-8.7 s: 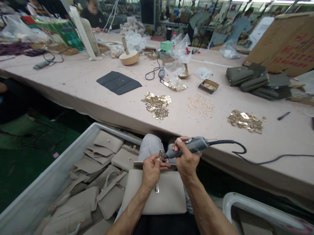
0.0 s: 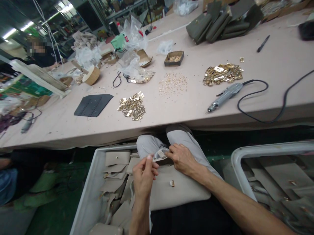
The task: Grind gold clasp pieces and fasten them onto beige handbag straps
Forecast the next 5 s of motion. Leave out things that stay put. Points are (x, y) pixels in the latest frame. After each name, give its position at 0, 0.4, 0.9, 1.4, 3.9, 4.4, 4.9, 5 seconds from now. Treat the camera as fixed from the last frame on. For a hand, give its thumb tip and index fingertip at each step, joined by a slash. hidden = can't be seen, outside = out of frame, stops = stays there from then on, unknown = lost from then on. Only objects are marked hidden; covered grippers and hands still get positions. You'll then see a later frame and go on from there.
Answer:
beige handbag: (173, 185) (175, 184) (176, 182) (177, 184) hidden (175, 166) (175, 172) (173, 175)
left hand: (151, 156)/(153, 156) (169, 156)/(167, 155) (171, 156)/(166, 153) (171, 157)/(167, 158) unknown
right hand: (173, 157)/(167, 156) (170, 156)/(168, 154) (168, 157)/(167, 153) (170, 156)/(168, 154) (186, 107)/(185, 106) (185, 111)/(185, 106) (187, 107)/(183, 106) (189, 107)/(186, 108)

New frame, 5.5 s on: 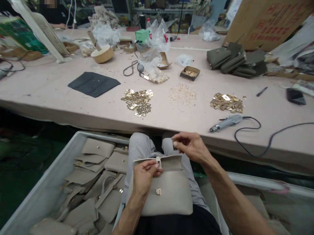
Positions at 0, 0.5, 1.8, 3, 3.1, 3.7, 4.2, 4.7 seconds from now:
gold clasp piece: (174, 142) (158, 161) (159, 164) (159, 164) (159, 163) (159, 160) stops
right hand: (175, 144)/(172, 141) (158, 159)/(156, 159) (159, 162)/(157, 162) (161, 167)/(157, 161) (162, 169)/(157, 164) (161, 160)/(159, 163) (162, 159)/(158, 161) (160, 158)/(158, 160)

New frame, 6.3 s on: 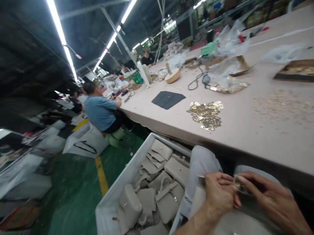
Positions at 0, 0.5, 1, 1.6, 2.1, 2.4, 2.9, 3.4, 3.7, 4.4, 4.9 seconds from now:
beige handbag: (235, 219) (200, 203) (230, 212) (241, 231) (243, 233) (242, 233) stops
gold clasp piece: (237, 183) (236, 181) (235, 178) (232, 173) (234, 175) (233, 172) (232, 173) (231, 173) (232, 177) (235, 178) (232, 176)
left hand: (244, 184)/(234, 182) (245, 189)/(244, 196) (238, 176)/(236, 188) (240, 178)/(237, 181) (244, 180)/(240, 183) (241, 178)/(237, 181) (240, 177)/(237, 180) (239, 178)/(236, 182) (241, 179)/(238, 183) (242, 181)/(237, 184) (240, 178)/(237, 184)

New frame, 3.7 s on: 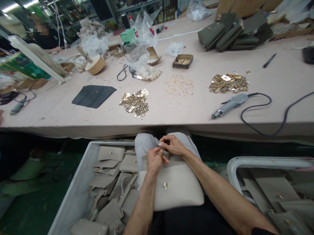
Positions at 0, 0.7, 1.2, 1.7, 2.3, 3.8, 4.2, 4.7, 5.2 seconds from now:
beige handbag: (170, 185) (170, 185) (170, 185) (167, 180) (164, 173) (164, 186) (167, 185) stops
gold slotted clasp plate: hidden hidden hidden hidden (140, 115) (155, 129) (161, 142) (160, 147) (159, 146)
left hand: (166, 147)/(166, 151) (166, 148)/(166, 151) (165, 147)/(166, 151) (162, 146)/(166, 152) (156, 148)/(164, 153) (158, 148)/(161, 147) (160, 147)/(163, 145) (160, 149)/(163, 145) (160, 150)/(162, 144)
right hand: (160, 145)/(161, 146) (160, 143)/(162, 146) (161, 144)/(160, 145) (159, 143)/(159, 147) (142, 115)/(143, 114) (155, 133)/(156, 131) (160, 140)/(161, 139) (158, 143)/(159, 143) (158, 143)/(159, 143)

